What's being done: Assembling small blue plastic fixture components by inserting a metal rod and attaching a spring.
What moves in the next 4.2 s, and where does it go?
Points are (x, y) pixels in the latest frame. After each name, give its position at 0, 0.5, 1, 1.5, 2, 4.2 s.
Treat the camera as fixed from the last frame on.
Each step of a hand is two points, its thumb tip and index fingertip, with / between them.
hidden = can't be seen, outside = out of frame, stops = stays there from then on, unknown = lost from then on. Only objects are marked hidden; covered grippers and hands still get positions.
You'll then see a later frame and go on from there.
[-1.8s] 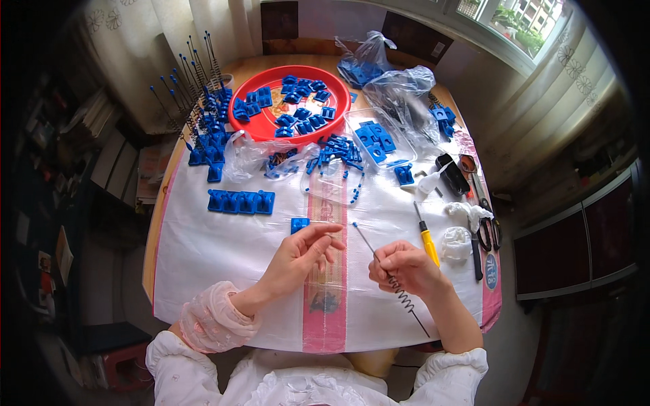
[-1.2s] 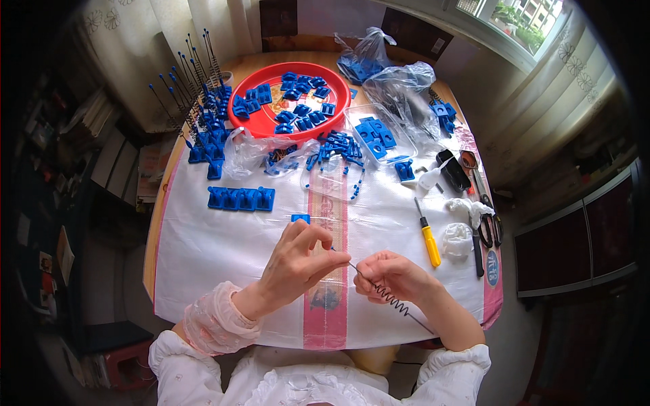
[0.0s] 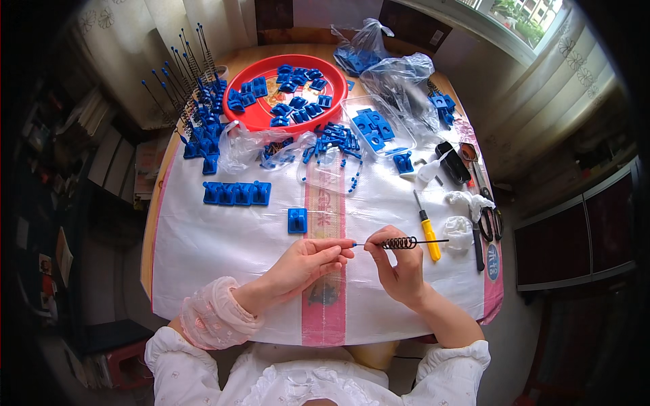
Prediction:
black coiled spring rod with blue tip: (397, 244) (389, 251) (384, 222) (376, 223) stops
left hand: (338, 249)/(352, 243) (338, 254)/(351, 245) (334, 244)/(332, 228) (336, 246)/(335, 234) (338, 250)/(340, 239) unknown

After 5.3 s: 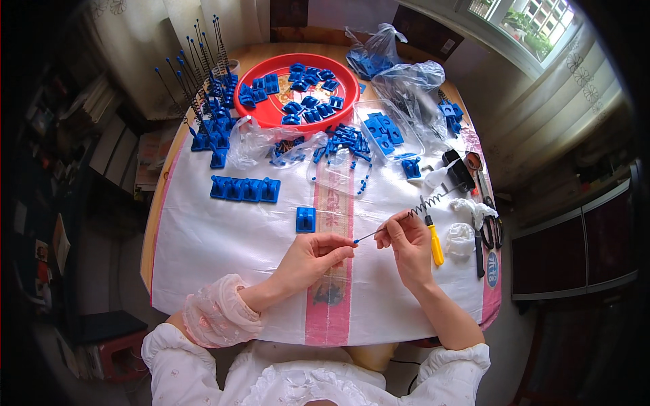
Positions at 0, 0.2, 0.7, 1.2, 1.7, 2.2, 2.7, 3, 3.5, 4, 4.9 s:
black coiled spring rod with blue tip: (415, 211) (421, 226) (407, 210) (422, 231) (423, 232) (423, 216) (388, 227) (372, 256) (375, 266) (378, 228) (386, 230)
left hand: (350, 250)/(355, 245) (349, 251)/(354, 244) (349, 252)/(354, 246) (348, 250)/(354, 248) (350, 253)/(354, 250) (350, 253)/(355, 250) (349, 254)/(346, 251) (339, 237)/(346, 220) (332, 241)/(341, 235) (334, 239)/(332, 234) (275, 146)/(273, 145)
right hand: (390, 222)/(387, 226) (387, 232)/(385, 234) (387, 221)/(384, 227) (380, 242)/(383, 241) (382, 242)/(385, 241) (389, 235)/(389, 236) (383, 256)/(389, 263) (378, 291)/(387, 292) (391, 279)/(401, 291) (398, 224)/(388, 220) (404, 218)/(394, 220)

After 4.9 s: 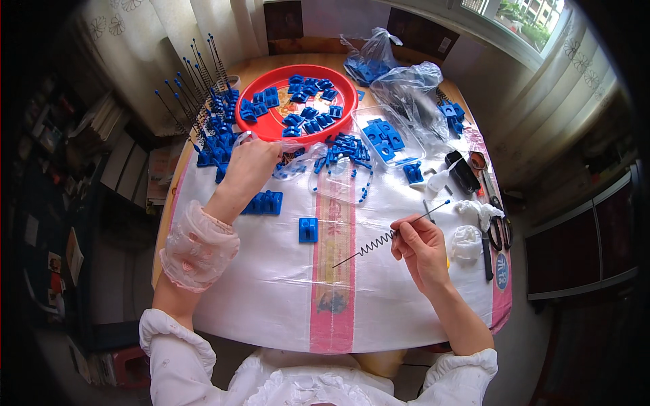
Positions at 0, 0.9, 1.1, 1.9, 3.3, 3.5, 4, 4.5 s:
left hand: (276, 159)/(274, 158) (277, 173)/(280, 164) (276, 174)/(281, 165) (277, 168)/(284, 160) (311, 185)/(308, 183) (315, 187)/(312, 183) (316, 184)/(311, 180) (352, 187)/(354, 183)

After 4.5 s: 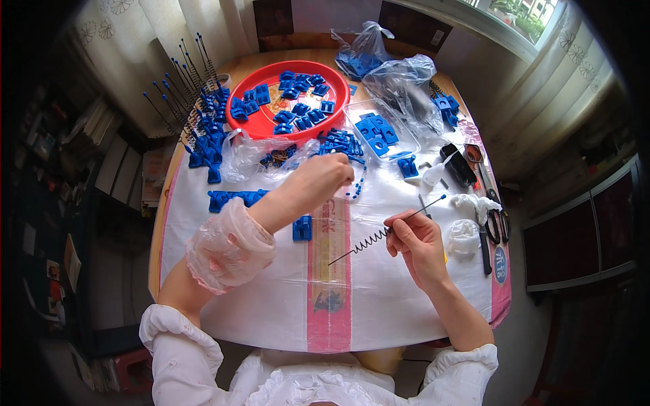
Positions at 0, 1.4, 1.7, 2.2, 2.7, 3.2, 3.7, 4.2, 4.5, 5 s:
black coiled spring rod with blue tip: (380, 235) (380, 236) (379, 235) (379, 235) (379, 235) (379, 236) (379, 236) (379, 236) (379, 234) (395, 235)
small blue plastic cone sleeve: hidden hidden hidden hidden hidden hidden (294, 153) (337, 186) stops
left hand: (346, 183)/(348, 179) (264, 121)/(266, 116) (273, 156)/(276, 153) (271, 161)/(276, 156) (280, 167)/(285, 161) (277, 166)/(280, 162) (293, 158)/(299, 150) (334, 187)/(337, 182) (329, 181)/(335, 173) (315, 244)/(323, 238)

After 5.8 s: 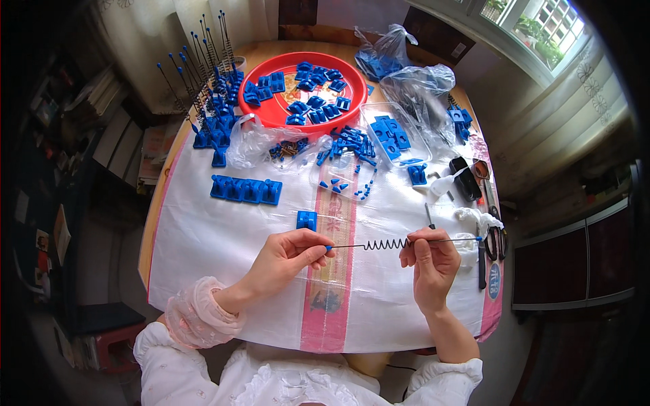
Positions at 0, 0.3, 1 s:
black coiled spring rod with blue tip: (398, 244) (383, 254) (376, 243)
small blue plastic cone sleeve: (328, 248) (333, 256) (341, 251)
left hand: (323, 251)/(332, 243) (327, 262)/(333, 251) (332, 268)/(332, 243)
right hand: (417, 241)/(413, 239) (397, 251)/(395, 247) (396, 235)/(388, 238)

